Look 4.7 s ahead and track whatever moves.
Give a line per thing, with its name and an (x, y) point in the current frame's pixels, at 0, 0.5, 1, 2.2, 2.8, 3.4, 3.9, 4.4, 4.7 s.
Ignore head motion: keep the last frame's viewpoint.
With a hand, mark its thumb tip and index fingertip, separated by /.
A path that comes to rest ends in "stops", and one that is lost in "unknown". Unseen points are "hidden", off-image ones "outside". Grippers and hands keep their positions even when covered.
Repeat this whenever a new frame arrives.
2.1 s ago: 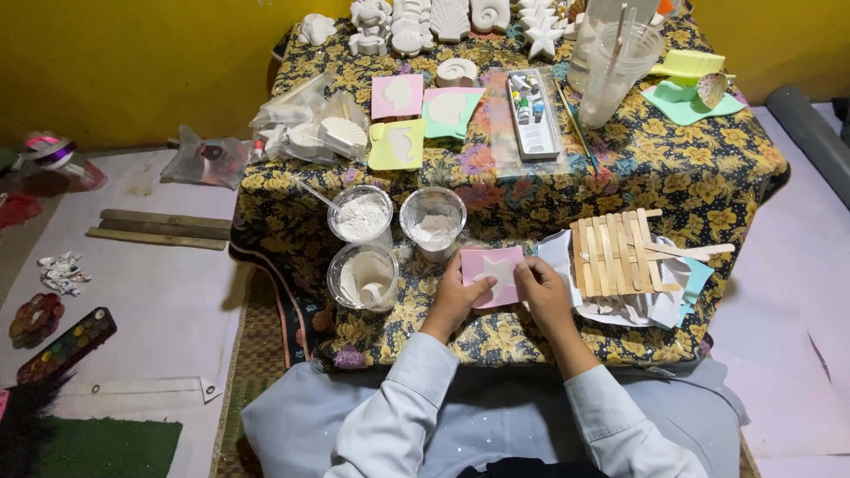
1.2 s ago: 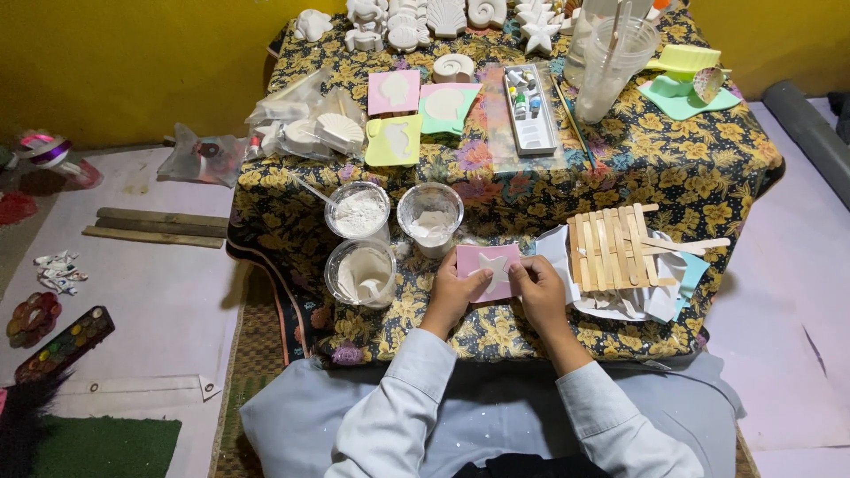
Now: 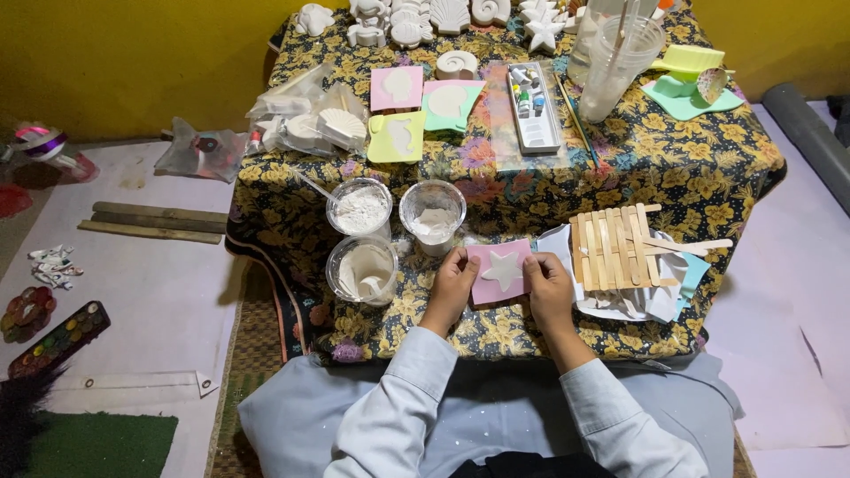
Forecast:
left hand: (479, 255)/(480, 266) (485, 262)/(476, 258) (479, 256)/(473, 258) (488, 262)/(481, 256) (498, 277)/(487, 256) (504, 286)/(492, 263) (503, 284)/(492, 268) (497, 269)/(494, 263) (490, 261)/(492, 266)
right hand: (529, 255)/(522, 264) (533, 258)/(526, 262) (534, 255)/(527, 263) (537, 254)/(525, 261) (520, 260)/(522, 267) (520, 260)/(518, 269) (510, 266)/(513, 274) stops

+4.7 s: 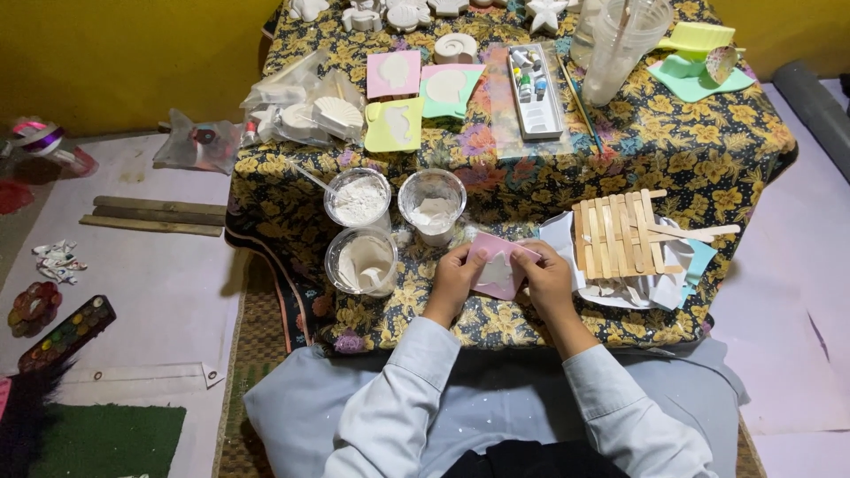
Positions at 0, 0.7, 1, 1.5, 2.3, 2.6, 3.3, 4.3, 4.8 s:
pink star mold: (498, 266) (495, 266) (500, 256) (503, 253) (507, 242) (505, 241) (497, 261) (501, 244) (501, 247)
left hand: (491, 249)/(492, 255) (484, 248)/(487, 253) (498, 265)/(486, 242) (476, 246)/(476, 259) (491, 250)/(485, 262) (485, 249)/(485, 260) (467, 246)/(478, 261) (472, 232)/(479, 242) (474, 235)/(480, 246)
right hand: (511, 252)/(513, 259) (511, 251)/(513, 261) (524, 242)/(524, 255) (528, 239)/(527, 260) (542, 239)/(537, 251) (544, 237)/(538, 252) (518, 241)/(518, 255) (525, 230)/(521, 236) (530, 231)/(526, 240)

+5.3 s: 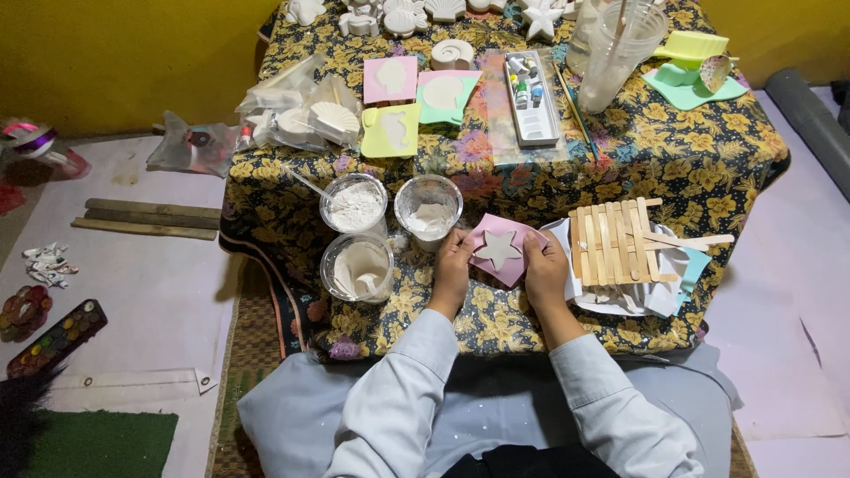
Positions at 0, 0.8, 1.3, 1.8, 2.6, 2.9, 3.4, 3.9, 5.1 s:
clear plastic cup of wet plaster: (357, 268) (357, 268) (357, 268) (357, 268) (357, 268) (357, 268) (391, 304) (391, 304) (360, 271)
plastic spoon coated in wet plaster: hidden hidden hidden hidden (368, 285) (368, 285) (398, 316) (400, 311) (467, 260)
left hand: (470, 235)/(478, 246) (470, 235)/(475, 247) (476, 236)/(479, 247) (476, 235)/(481, 246) (482, 255)/(471, 240) (396, 317)/(334, 335) (408, 301)/(364, 280) (424, 311)/(365, 282) (401, 297)/(327, 277)
right hand: (530, 234)/(525, 244) (533, 232)/(528, 244) (528, 237)/(526, 245) (515, 240)/(519, 239) (520, 238)/(529, 223) (519, 257)/(532, 233) (407, 334)/(403, 324) (411, 343)/(409, 330) (545, 248)/(521, 250)

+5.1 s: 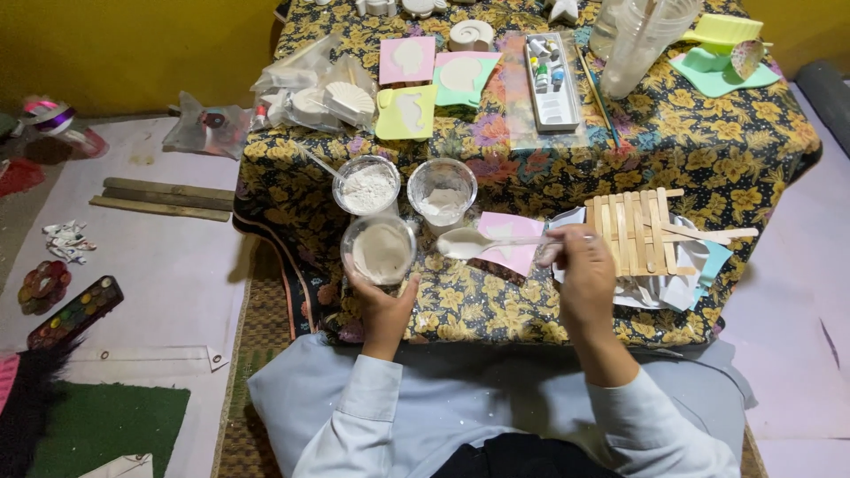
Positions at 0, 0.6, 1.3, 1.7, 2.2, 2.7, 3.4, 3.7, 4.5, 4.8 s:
plastic spoon coated in wet plaster: (489, 242) (554, 218) (538, 232) (527, 245) (528, 247) (538, 235) (541, 237) (540, 241) (402, 250) (407, 257)
left hand: (420, 278)/(347, 256) (480, 255)/(470, 235) (492, 246)/(488, 248) (490, 246)/(487, 245) (491, 245)/(486, 245) (493, 248)/(489, 248) (494, 251)/(493, 252) (494, 250)/(494, 252) (451, 284)/(443, 267) (493, 249)/(496, 257)
right hand: (571, 231)/(546, 232) (604, 235)/(586, 229) (575, 273)/(564, 262) (559, 276)/(549, 264) (561, 278)/(550, 267) (582, 271)/(574, 264) (593, 248)/(578, 249) (591, 248)/(577, 251) (442, 250)/(437, 229) (552, 225)/(543, 184)

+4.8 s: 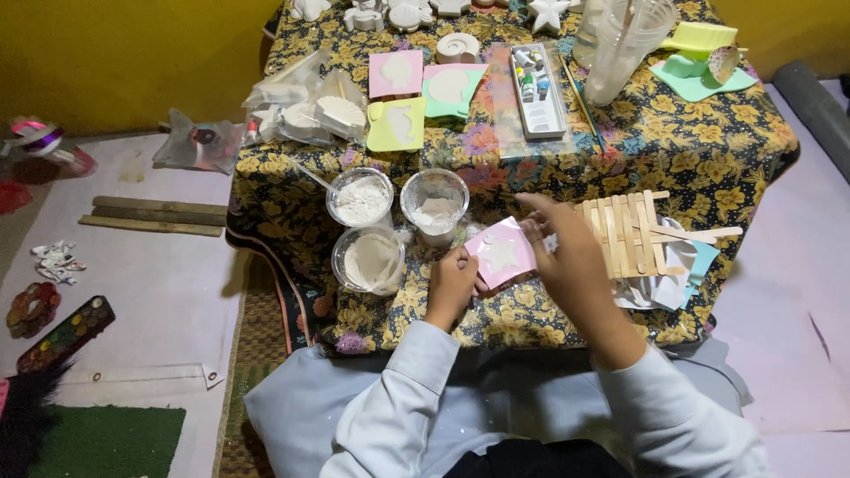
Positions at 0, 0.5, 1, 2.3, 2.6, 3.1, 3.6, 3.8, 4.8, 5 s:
pink star mold: (501, 254) (507, 249) (506, 253) (506, 249) (506, 250) (508, 250) (508, 261) (504, 282) stops
wooden popsicle stick: hidden hidden hidden hidden hidden (627, 301) (642, 284) (536, 297) (512, 284) (514, 283)
left hand: (477, 257)/(481, 265) (481, 254)/(485, 265) (481, 257)/(484, 269) (481, 251)/(482, 262) (481, 251)/(480, 263) (481, 256)/(484, 262) (479, 263)/(485, 246) (473, 277)/(490, 266) (478, 269)/(480, 266) (476, 271)/(481, 271)
right hand: (532, 233)/(521, 193) (727, 110)/(728, 89) unknown

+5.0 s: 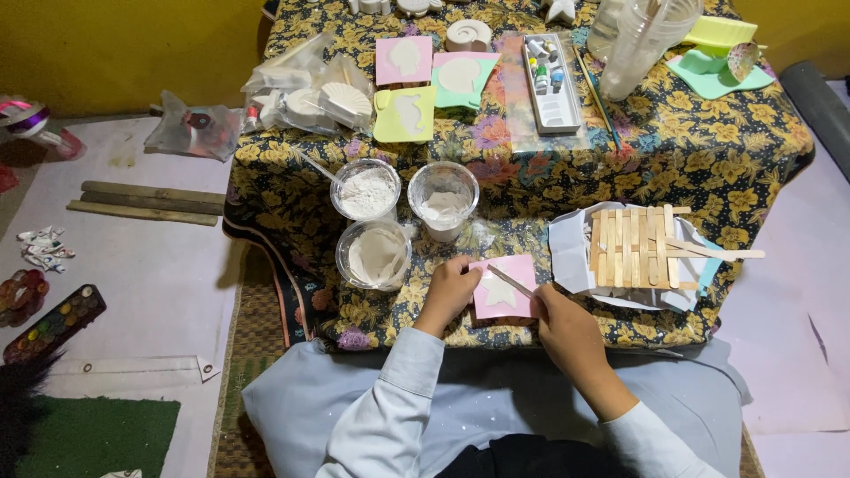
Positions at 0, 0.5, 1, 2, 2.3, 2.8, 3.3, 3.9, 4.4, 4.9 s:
wooden popsicle stick: (514, 283) (522, 278) (521, 281) (515, 288) (517, 284) (521, 281) (519, 276) (529, 267) (612, 282) (630, 287)
right hand: (542, 308)/(536, 305) (549, 300)/(547, 300) (546, 297)/(543, 300) (545, 301)/(540, 303) (547, 292)/(542, 296) (550, 292)/(545, 293) (549, 285)/(545, 289) (544, 292)/(550, 287) (635, 306)/(630, 303) (664, 304)/(660, 305)

